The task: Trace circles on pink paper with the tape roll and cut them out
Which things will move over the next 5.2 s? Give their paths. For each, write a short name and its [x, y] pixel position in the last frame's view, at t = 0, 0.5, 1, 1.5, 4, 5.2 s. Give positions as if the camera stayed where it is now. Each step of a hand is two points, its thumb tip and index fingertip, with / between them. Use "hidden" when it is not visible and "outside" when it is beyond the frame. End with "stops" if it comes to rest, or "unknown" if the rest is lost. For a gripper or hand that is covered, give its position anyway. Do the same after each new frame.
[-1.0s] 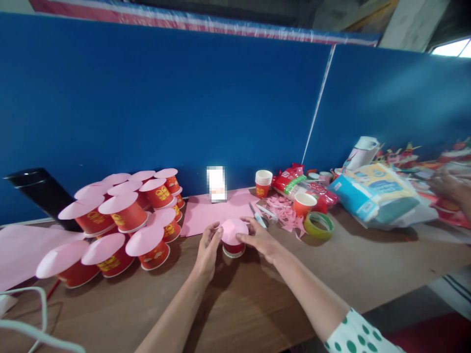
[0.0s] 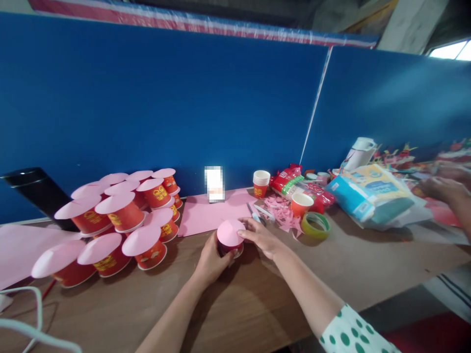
red paper cup with pink cone top: [230, 238] [231, 238] [231, 238] [226, 234] [152, 206] [150, 204]
right hand: [238, 232]/[238, 220] [238, 234]/[238, 219] [237, 238]/[237, 218] [236, 242]/[237, 215] [150, 223]/[157, 208] [178, 223]/[177, 207]

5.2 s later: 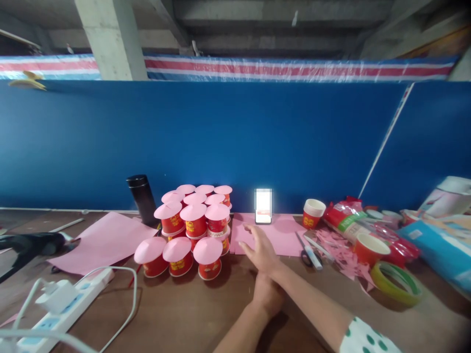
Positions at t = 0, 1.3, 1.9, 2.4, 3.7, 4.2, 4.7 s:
white and blue glue stick: [313, 258] [313, 258] [313, 258] [312, 254] [304, 261] [298, 262] [292, 260]
left hand: [283, 266]/[287, 264] [283, 271]/[289, 272] [283, 270]/[287, 267] [286, 271]/[286, 268] [290, 272]/[285, 262] [290, 270]/[293, 266] [277, 258]/[271, 251]
right hand: [242, 241]/[243, 225] [288, 272]/[280, 262] [287, 271]/[283, 262] [312, 257]/[316, 252] [299, 260]/[297, 259] [294, 265]/[296, 262] [296, 261]/[292, 264]

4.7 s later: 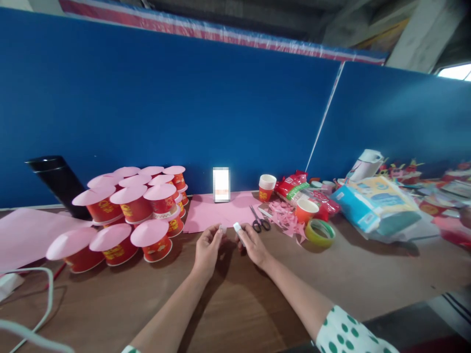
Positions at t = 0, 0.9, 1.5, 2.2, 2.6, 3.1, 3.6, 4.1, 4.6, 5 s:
white and blue glue stick: [238, 229] [235, 236] [236, 231] [272, 216] stops
narrow pink paper sheet: hidden hidden hidden hidden [234, 220] [232, 224] [234, 229] [222, 234] [223, 235] [227, 238]
left hand: [222, 229]/[221, 225] [227, 231]/[226, 229] [230, 233]/[228, 225] [231, 235]/[231, 231] [229, 234]/[230, 228] [238, 247]/[241, 243] [237, 246]/[232, 258] [236, 247]/[233, 255] [237, 256]/[242, 252] [242, 256]/[239, 261]
right hand: [239, 229]/[238, 232] [233, 238]/[232, 237] [237, 232]/[233, 228] [247, 224]/[243, 216] [239, 236]/[236, 239] [260, 234]/[255, 225] [268, 210]/[268, 214] [265, 210]/[268, 214] [266, 208]/[266, 207] [271, 218]/[272, 218]

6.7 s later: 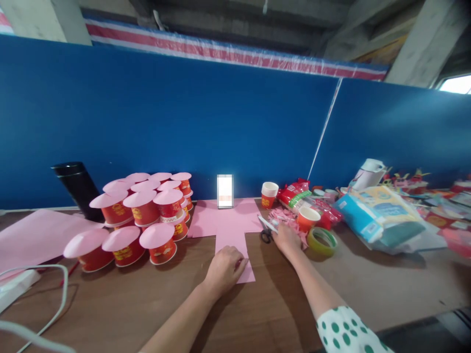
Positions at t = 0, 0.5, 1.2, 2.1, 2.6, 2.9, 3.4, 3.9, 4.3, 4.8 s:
narrow pink paper sheet: [233, 245] [233, 245] [235, 260] stops
white pen: [268, 224] [277, 214] [241, 230] [243, 231] stops
left hand: [246, 259]/[242, 267] [246, 258]/[243, 266] [237, 243]/[240, 239] [228, 240]/[231, 238] stops
right hand: [275, 231]/[278, 229] [279, 222]/[279, 221] [240, 247]/[236, 241] [256, 227]/[258, 230] [257, 226]/[255, 229] [256, 225]/[256, 229] [256, 226]/[256, 228] [254, 228]/[253, 229] [261, 228]/[261, 230] [263, 237]/[264, 235]

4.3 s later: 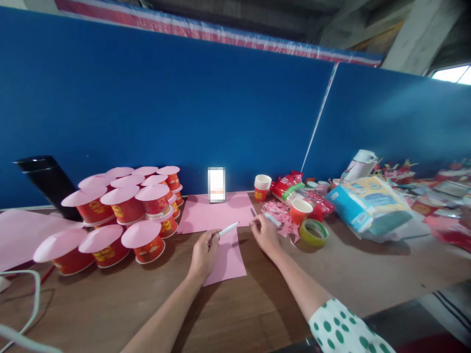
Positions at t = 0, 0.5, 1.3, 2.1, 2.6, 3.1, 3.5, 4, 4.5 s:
narrow pink paper sheet: [225, 256] [225, 256] [225, 256] [225, 256] [225, 274] [226, 290] [226, 290] [231, 278] [235, 287]
white pen: [227, 229] [226, 228] [226, 235] [217, 223] [250, 280] [197, 209] [197, 218] [200, 219] [210, 221]
yellow-green tape roll: [313, 232] [313, 232] [313, 232] [321, 228] [285, 234] [228, 247] [223, 250] [227, 242] [227, 239]
black-handled scissors: [255, 219] [255, 219] [264, 226] stops
left hand: [218, 235]/[221, 233] [218, 234]/[221, 233] [223, 240]/[226, 236] [213, 231]/[218, 237] [237, 286]/[240, 296] [194, 220]/[205, 221] [195, 228]/[204, 231] [198, 228]/[206, 233] [205, 229]/[212, 232]
right hand: [252, 222]/[252, 224] [255, 230]/[256, 229] [268, 235]/[271, 227] [325, 235]/[325, 234] [290, 246]/[289, 242] [227, 261]/[230, 256] [224, 268]/[222, 256] [231, 291]/[229, 285] [231, 255]/[226, 248]

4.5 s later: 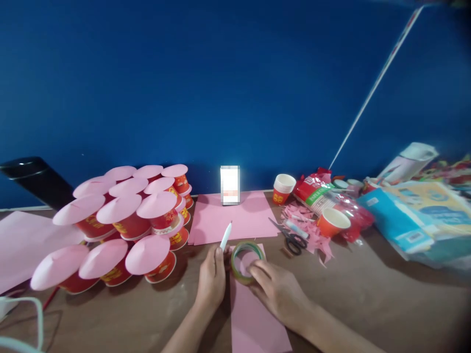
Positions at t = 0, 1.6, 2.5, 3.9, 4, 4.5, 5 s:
white pen: [225, 237] hidden [228, 245] [242, 247] [253, 256] [274, 258] [270, 251]
yellow-green tape roll: [247, 263] hidden [248, 252] [253, 268] [253, 268] [251, 267] [249, 263]

